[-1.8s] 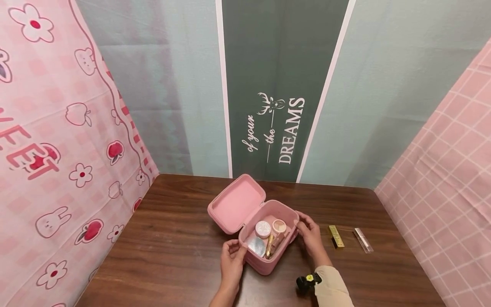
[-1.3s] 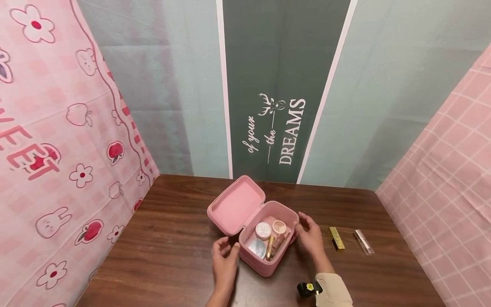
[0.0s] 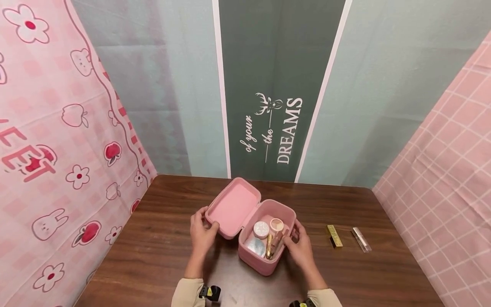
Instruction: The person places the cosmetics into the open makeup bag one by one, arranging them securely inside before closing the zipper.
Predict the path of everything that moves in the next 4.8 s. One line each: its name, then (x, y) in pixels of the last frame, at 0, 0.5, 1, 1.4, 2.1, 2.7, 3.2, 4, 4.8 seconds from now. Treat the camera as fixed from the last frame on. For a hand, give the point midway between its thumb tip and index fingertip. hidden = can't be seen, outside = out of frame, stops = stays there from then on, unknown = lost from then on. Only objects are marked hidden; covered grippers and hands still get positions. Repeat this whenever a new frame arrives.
left hand: (215, 218) (214, 234) (213, 242) stops
right hand: (296, 231) (295, 222) (291, 217) (295, 222) (318, 231) (341, 232) (347, 239) (344, 242) (348, 238)

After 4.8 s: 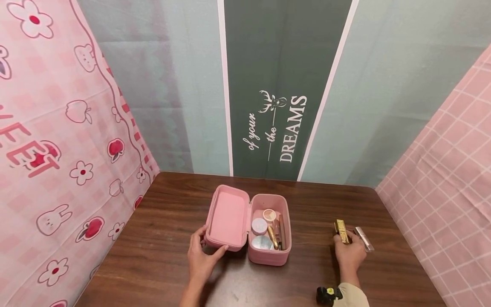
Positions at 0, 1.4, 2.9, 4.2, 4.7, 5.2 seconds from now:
gold rectangular lipstick: (342, 231) (330, 226) (304, 215) (282, 212) (279, 213) (277, 218)
right hand: (350, 237) (338, 233) (314, 221) (289, 222) (285, 220) (283, 219)

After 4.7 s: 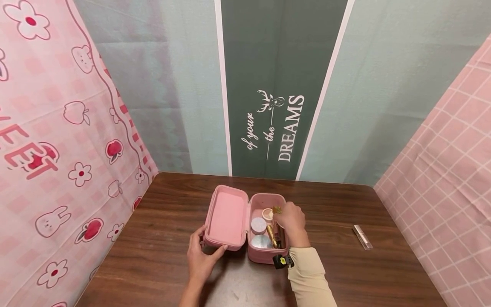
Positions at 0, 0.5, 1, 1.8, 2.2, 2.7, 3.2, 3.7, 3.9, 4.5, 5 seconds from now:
gold rectangular lipstick: (278, 212) (276, 217) (275, 221) (279, 224) stops
right hand: (284, 219) (282, 218) (274, 224) (279, 230) (292, 230) (305, 233) (313, 241) (328, 245) (333, 246) (350, 243) (367, 235)

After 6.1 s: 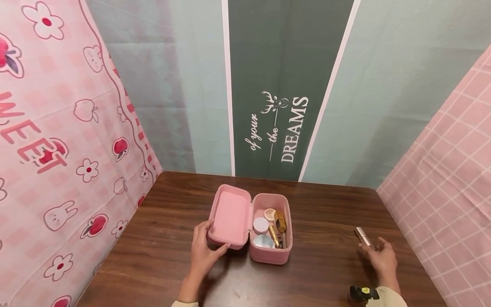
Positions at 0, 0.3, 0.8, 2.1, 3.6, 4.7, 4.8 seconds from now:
silver lipstick tube: (364, 238) (364, 238) (364, 238) (359, 235) (326, 219) (295, 215) (294, 214)
right hand: (380, 244) (378, 246) (375, 246) (371, 242) (337, 223) (306, 221) (304, 221)

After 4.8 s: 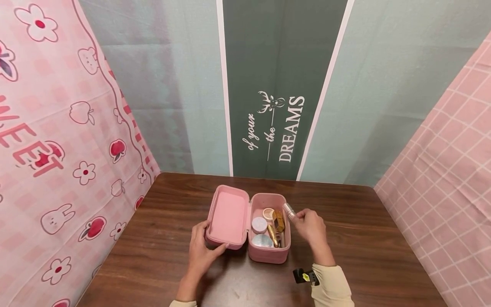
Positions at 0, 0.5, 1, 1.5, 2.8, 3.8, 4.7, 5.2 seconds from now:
silver lipstick tube: (292, 213) (286, 214) (283, 213) hidden (281, 220) stops
right hand: (302, 220) (296, 224) (289, 216) (289, 217) (290, 228) (290, 241) stops

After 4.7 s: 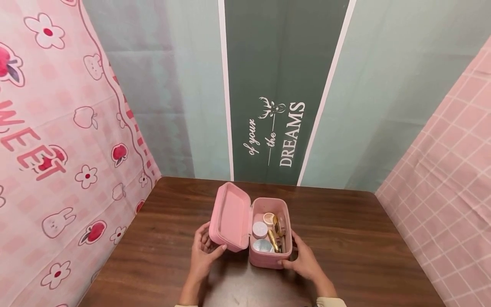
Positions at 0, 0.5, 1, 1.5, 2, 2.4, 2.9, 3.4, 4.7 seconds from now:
pink makeup case: (255, 228) (256, 227) (257, 224) (259, 222) (263, 221) (264, 221) (266, 223) (270, 226) (269, 226)
left hand: (221, 238) (225, 238) (232, 234) (239, 231) (247, 231) (249, 234) (260, 241) (268, 244) (250, 236)
right hand: (289, 249) (290, 248) (289, 245) (290, 245) (290, 246) (292, 249) (293, 249) (293, 249) (275, 215)

